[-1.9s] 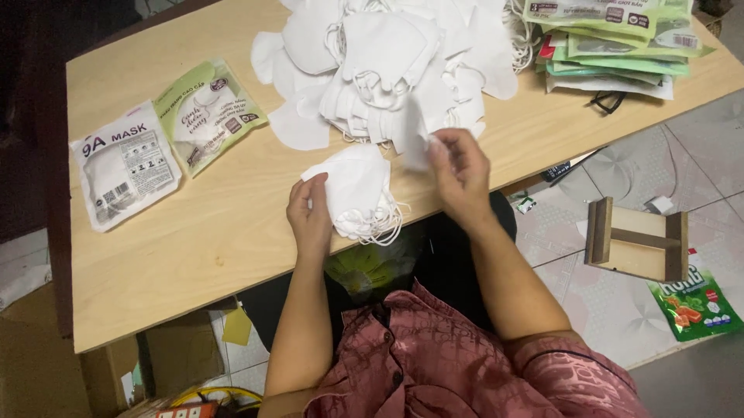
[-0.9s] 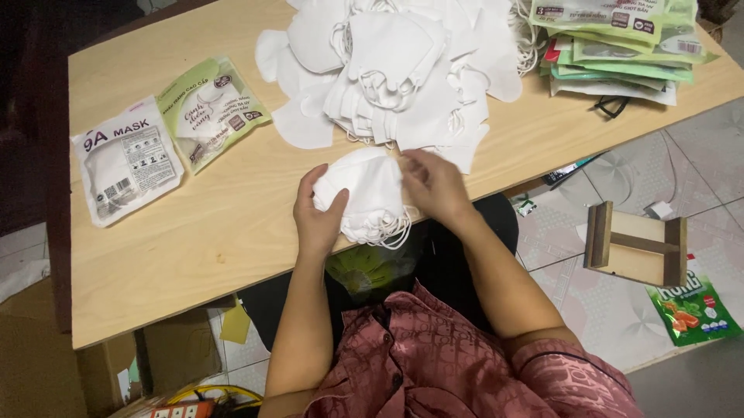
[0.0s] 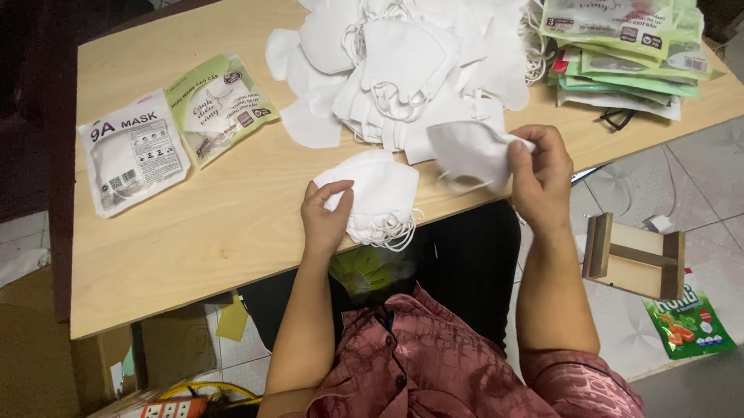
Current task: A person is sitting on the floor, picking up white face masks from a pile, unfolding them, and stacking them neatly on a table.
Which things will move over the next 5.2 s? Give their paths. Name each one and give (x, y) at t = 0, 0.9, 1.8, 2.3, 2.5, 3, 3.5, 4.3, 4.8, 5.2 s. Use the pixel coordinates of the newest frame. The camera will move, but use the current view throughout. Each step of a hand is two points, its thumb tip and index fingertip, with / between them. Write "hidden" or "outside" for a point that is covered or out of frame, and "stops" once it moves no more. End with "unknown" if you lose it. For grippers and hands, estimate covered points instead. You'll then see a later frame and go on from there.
white face mask: (471, 152) (374, 191) hidden hidden hidden hidden hidden hidden hidden hidden
white face mask: (432, 122) (437, 126) (377, 185) (374, 190) (374, 190) (374, 190) (374, 190) hidden hidden hidden
white face mask: (406, 55) (406, 55) (406, 55) (406, 55) (406, 55) (400, 57) (391, 118) (373, 193) hidden hidden
white face mask: hidden hidden hidden hidden hidden hidden (410, 58) (401, 66) (372, 191) (374, 190)
left hand: (350, 194)/(352, 185) (349, 187)/(349, 187) (344, 186)/(347, 185) (342, 187)/(344, 183) (341, 189)/(339, 177) (343, 194)/(348, 183) (338, 187)/(345, 182) (341, 188)/(343, 183) (348, 186)/(344, 181) (346, 197)/(350, 187)
right hand: (514, 147)/(512, 138) (431, 155)/(429, 140) (410, 171)/(412, 157) (436, 145)/(435, 139) (442, 142)/(442, 139) (409, 76)/(436, 32) (419, 118)/(423, 105) (438, 50)/(442, 44) (390, 174)/(394, 164) (428, 70)/(446, 47)

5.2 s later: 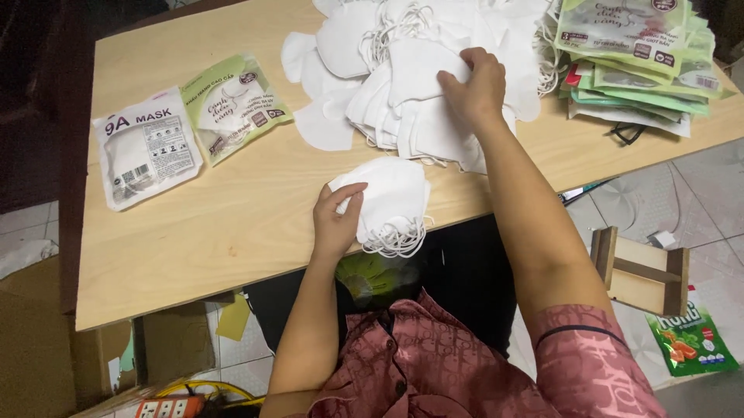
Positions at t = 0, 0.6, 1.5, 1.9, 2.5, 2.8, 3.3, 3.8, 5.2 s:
white face mask: (424, 71) (389, 194) (395, 191) hidden hidden hidden hidden hidden hidden
white face mask: (436, 128) (436, 128) (454, 112) (396, 192) (401, 196) (401, 196) hidden hidden hidden
white face mask: hidden hidden hidden (451, 122) (442, 126) (446, 125) (427, 159) (403, 198) hidden
white face mask: hidden hidden hidden hidden hidden hidden hidden (431, 128) (415, 193)
left hand: (360, 198)/(365, 188) (357, 190)/(361, 188) (363, 191)/(370, 182) (369, 190)/(371, 180) (370, 195)/(374, 188) (370, 195)/(374, 190) (368, 192)/(373, 186) (374, 198)/(375, 187) (379, 202)/(377, 188)
right hand: (445, 78)/(464, 57) (412, 172)/(409, 166) (478, 97)/(485, 94) (412, 188)/(424, 170) (456, 134)/(473, 107) (463, 124)/(471, 114) (452, 148)/(460, 134) (445, 131)/(459, 107) (455, 120)/(475, 93)

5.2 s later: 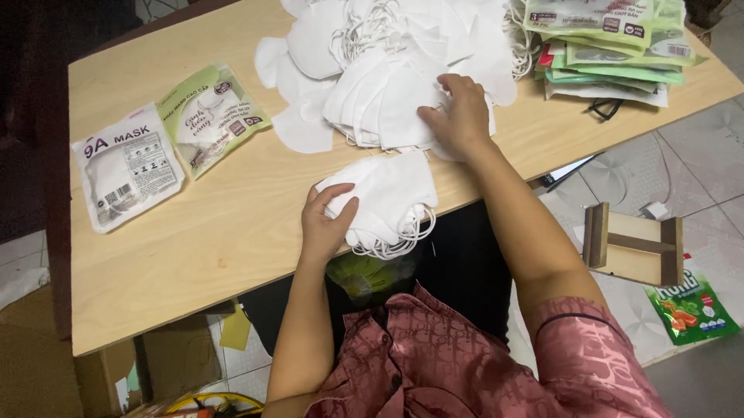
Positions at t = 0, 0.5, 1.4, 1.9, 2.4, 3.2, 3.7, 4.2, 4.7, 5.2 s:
stack of white face masks: (380, 204) (380, 204) (380, 204) (380, 204) (380, 204) (380, 204) (365, 196) (360, 136) (359, 201) (353, 207)
white face mask: (409, 110) (433, 65) (391, 186) hidden hidden hidden hidden hidden hidden hidden
white face mask: hidden (400, 121) (406, 112) (396, 152) (384, 189) hidden hidden hidden hidden hidden
white face mask: hidden hidden hidden hidden (401, 113) (381, 183) (370, 183) (357, 130) (354, 207) (355, 211)
left hand: (356, 202)/(353, 189) (351, 203)/(354, 197) (353, 201)/(351, 194) (349, 197)/(351, 195) (356, 201)/(352, 198) (344, 194)/(350, 197) (347, 188)/(344, 186) (328, 127)/(321, 126) (328, 208)/(328, 198) (332, 223)/(279, 196)
right hand: (425, 111)/(442, 82) (469, 76)/(477, 72) (419, 115)/(438, 89) (436, 138)/(447, 128) (417, 115)/(435, 91) (414, 173)/(422, 166) (389, 196)/(404, 164) (375, 138)/(385, 126) (360, 199)/(379, 151) (375, 193)/(379, 181)

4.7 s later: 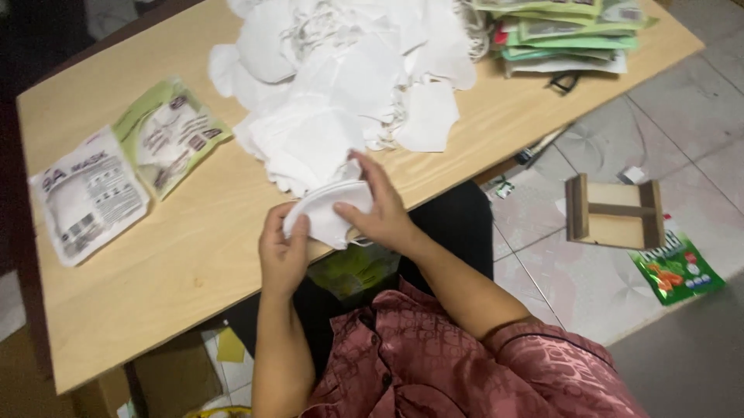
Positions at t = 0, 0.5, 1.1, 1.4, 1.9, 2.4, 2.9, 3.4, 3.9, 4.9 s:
stack of white face masks: (329, 211) (311, 224) (251, 247) stops
white face mask: (331, 214) (332, 217) (302, 213) (302, 213) hidden hidden hidden hidden hidden hidden
white face mask: (325, 139) (325, 139) (323, 140) (342, 137) (308, 210) (307, 210) (307, 210) hidden hidden hidden
white face mask: hidden hidden hidden hidden (312, 143) (318, 145) (355, 155) (307, 214) (310, 216) hidden
white face mask: hidden hidden hidden hidden hidden hidden hidden (322, 147) (333, 136) (311, 215)
left hand: (303, 218)/(303, 207) (308, 233)/(251, 210) (283, 221)/(277, 204) (279, 224)/(276, 207) (286, 221)/(286, 209) (286, 222)/(286, 207) (279, 221)/(282, 208) (284, 221)/(272, 202) (285, 223)/(285, 210) (287, 224)/(286, 210)
right hand: (334, 206)/(350, 154) (349, 198)/(354, 185) (346, 145)/(367, 117) (368, 133)/(374, 129) (334, 193)/(338, 187) (347, 156)/(353, 149) (384, 145)/(386, 145) (336, 210)/(341, 197) (357, 144)/(361, 137) (332, 145)/(340, 131)

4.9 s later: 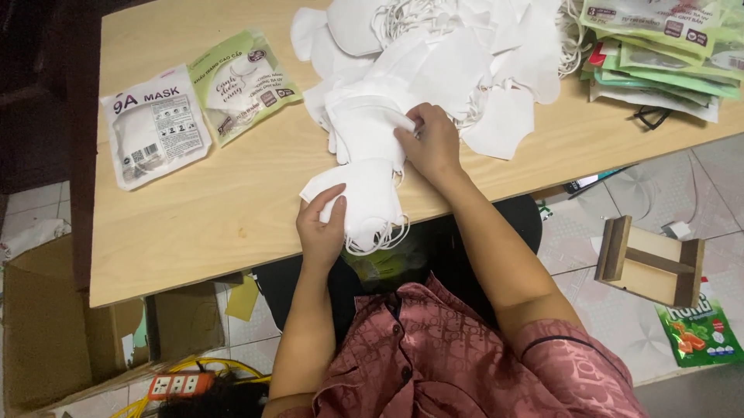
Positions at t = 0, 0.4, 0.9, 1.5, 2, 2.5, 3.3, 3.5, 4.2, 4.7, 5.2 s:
white face mask: (375, 128) (407, 108) (365, 198) (371, 184) (376, 186) (375, 195) hidden hidden hidden hidden hidden
white face mask: hidden hidden (375, 122) (375, 122) (375, 122) (372, 123) (374, 194) (374, 194) (374, 194) hidden hidden
white face mask: hidden hidden hidden hidden hidden hidden (373, 118) (373, 118) (383, 106) (373, 206) (373, 206)
left hand: (341, 199)/(344, 186) (341, 200)/(344, 188) (328, 194)/(340, 190) (339, 196)/(332, 180) (325, 193)/(338, 184) (343, 197)/(327, 171) (338, 196)/(341, 191) (340, 197)/(331, 177) (344, 201)/(347, 188) stops
right hand: (398, 133)/(409, 121) (445, 100)/(448, 89) (396, 181)/(398, 176) (410, 167)/(408, 166) (417, 163)/(414, 159) (391, 131)/(406, 97) (398, 157)/(402, 145) (404, 119)/(418, 88) (416, 97)/(417, 91) (392, 168)/(398, 151) (404, 121)/(408, 113)

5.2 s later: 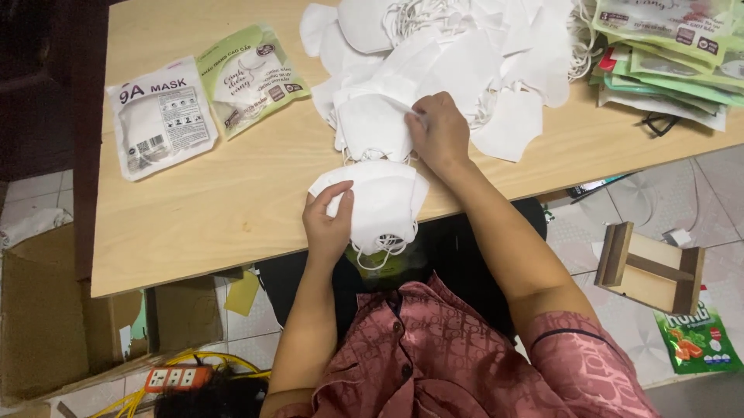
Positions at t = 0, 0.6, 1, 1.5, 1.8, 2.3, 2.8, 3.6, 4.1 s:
white face mask: (377, 123) (375, 199) (379, 200) hidden hidden hidden hidden hidden hidden
white face mask: hidden (381, 118) (383, 117) (375, 197) (379, 198) (379, 198) hidden hidden hidden
white face mask: hidden hidden hidden (377, 113) (374, 112) (385, 89) (381, 190) (381, 190) hidden
white face mask: hidden hidden hidden hidden hidden hidden (378, 110) (399, 85) (393, 172)
left hand: (349, 194)/(352, 184) (346, 190)/(348, 185) (347, 192)/(349, 185) (347, 189)/(351, 185) (350, 191)/(351, 185) (348, 195)/(344, 186) (353, 196)/(337, 176) (358, 194)/(361, 180) (343, 187)/(361, 180)
right hand: (413, 118)/(417, 111) (398, 172)/(401, 160) (414, 118)/(419, 112) (404, 173)/(404, 164) (394, 128)/(404, 103) (425, 94)/(426, 90) (408, 139)/(411, 122) (430, 80)/(436, 66) (430, 155)/(430, 143)

